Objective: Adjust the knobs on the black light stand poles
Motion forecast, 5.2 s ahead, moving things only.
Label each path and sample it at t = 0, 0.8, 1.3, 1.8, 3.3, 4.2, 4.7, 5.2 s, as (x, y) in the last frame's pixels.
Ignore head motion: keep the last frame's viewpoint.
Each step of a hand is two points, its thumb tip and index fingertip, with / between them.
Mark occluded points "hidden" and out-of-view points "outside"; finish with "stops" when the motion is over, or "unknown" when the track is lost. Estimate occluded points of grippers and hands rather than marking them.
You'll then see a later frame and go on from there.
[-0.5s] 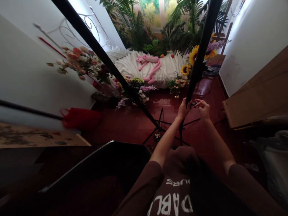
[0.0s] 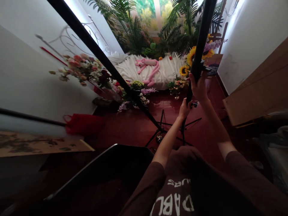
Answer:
black light stand pole: (196, 71) (192, 87) (191, 89) stops
black light stand pole: (131, 94) (131, 94) (131, 94) (131, 94) (131, 92) (128, 91) (122, 85) (112, 72)
left hand: (191, 101)/(189, 98) (190, 102)/(189, 98) (190, 102)/(189, 99) (190, 102)/(188, 99) (139, 98)/(138, 98) (138, 99)/(140, 99) (133, 94)/(135, 96) (120, 82)/(128, 81)

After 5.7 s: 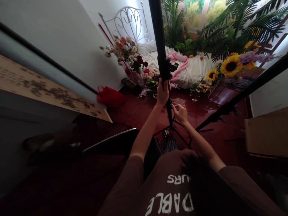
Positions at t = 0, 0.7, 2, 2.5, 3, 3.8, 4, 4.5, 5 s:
black light stand pole: (227, 107) (227, 107) (231, 104) (231, 105) (234, 102) (250, 93) (244, 91) (247, 94) (246, 94)
left hand: (166, 81)/(168, 79) (166, 106)/(166, 102) (221, 115)/(218, 113) (221, 116)/(218, 112) (218, 115)/(216, 110) (220, 116)/(218, 112) stops
right hand: (171, 104)/(173, 108) (182, 120)/(182, 121) (225, 121)/(223, 121) (226, 121)/(223, 124) (219, 110)/(218, 112) (236, 99)/(234, 95) (239, 107)/(236, 103) (226, 124)/(227, 119) (226, 117)/(223, 115)

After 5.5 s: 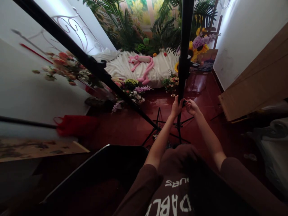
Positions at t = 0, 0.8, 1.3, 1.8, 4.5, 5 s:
black light stand pole: (97, 70) (97, 70) (99, 70) (97, 69) (112, 91) (113, 92)
left hand: (183, 99)/(182, 97) (122, 103)/(126, 102) (126, 99)/(128, 98) (127, 101)/(131, 99) (123, 101)/(130, 99) (123, 100)/(129, 98)
right hand: (187, 101)/(185, 99) (181, 124)/(180, 124) (151, 120)/(150, 121) (136, 104)/(132, 108) (133, 101)/(135, 101) (136, 107)/(137, 104)

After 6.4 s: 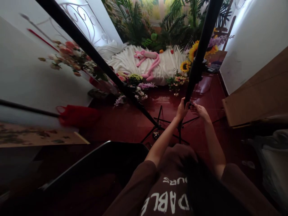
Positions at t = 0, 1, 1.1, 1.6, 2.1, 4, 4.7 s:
black light stand pole: (196, 73) (198, 71) (198, 68) (192, 88) (191, 90) stops
black light stand pole: (127, 93) (127, 93) (127, 93) (127, 93) (127, 93) (125, 89) (123, 88)
left hand: (188, 102)/(187, 99) (189, 102)/(188, 99) (189, 102)/(188, 99) (188, 103)/(187, 98) (188, 103)/(188, 99) (134, 97)/(135, 95) (134, 99)/(136, 97)
right hand: (192, 102)/(191, 107) (193, 72)/(194, 66) (192, 69)/(192, 65) (187, 93)/(186, 90) (192, 105)/(193, 99) (153, 115)/(155, 116) (136, 106)/(141, 106)

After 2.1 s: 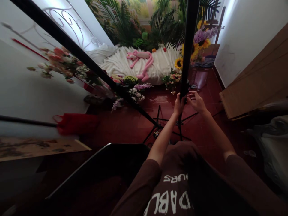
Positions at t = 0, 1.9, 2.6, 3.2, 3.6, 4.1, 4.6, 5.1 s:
black light stand pole: (122, 92) (118, 89) (116, 88) (109, 79) (92, 60) (102, 69) stops
left hand: (184, 97)/(183, 93) (129, 96)/(129, 95) (129, 98)/(131, 97) (118, 87)/(118, 86) (97, 71)/(103, 72) (110, 80)/(112, 79) (113, 91)/(114, 89) (167, 99)/(159, 93)
right hand: (187, 98)/(188, 93) (150, 113)/(151, 114) (132, 105)/(137, 105) (135, 106)/(134, 108) (132, 103)/(136, 101) (135, 105)/(138, 102) (154, 107)/(150, 104) (184, 109)/(184, 108)

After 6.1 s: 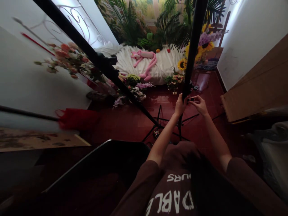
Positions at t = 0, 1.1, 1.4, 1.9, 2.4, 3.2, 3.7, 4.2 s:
black light stand pole: (187, 83) (189, 75) (192, 62) (191, 64) (191, 66) (191, 66) (192, 62) (192, 62)
left hand: (187, 97)/(186, 94) (186, 97)/(185, 94) (186, 97)/(185, 94) (186, 97)/(185, 94) (186, 98)/(185, 95) (184, 102)/(183, 100) (126, 99)/(129, 100) (131, 95)/(133, 95)
right hand: (189, 101)/(191, 100) (179, 81)/(183, 87) (179, 66)/(184, 75) (187, 99)/(188, 94) (191, 98)/(192, 95) (189, 108)/(190, 106) (190, 123)/(190, 123) (162, 118)/(161, 118)

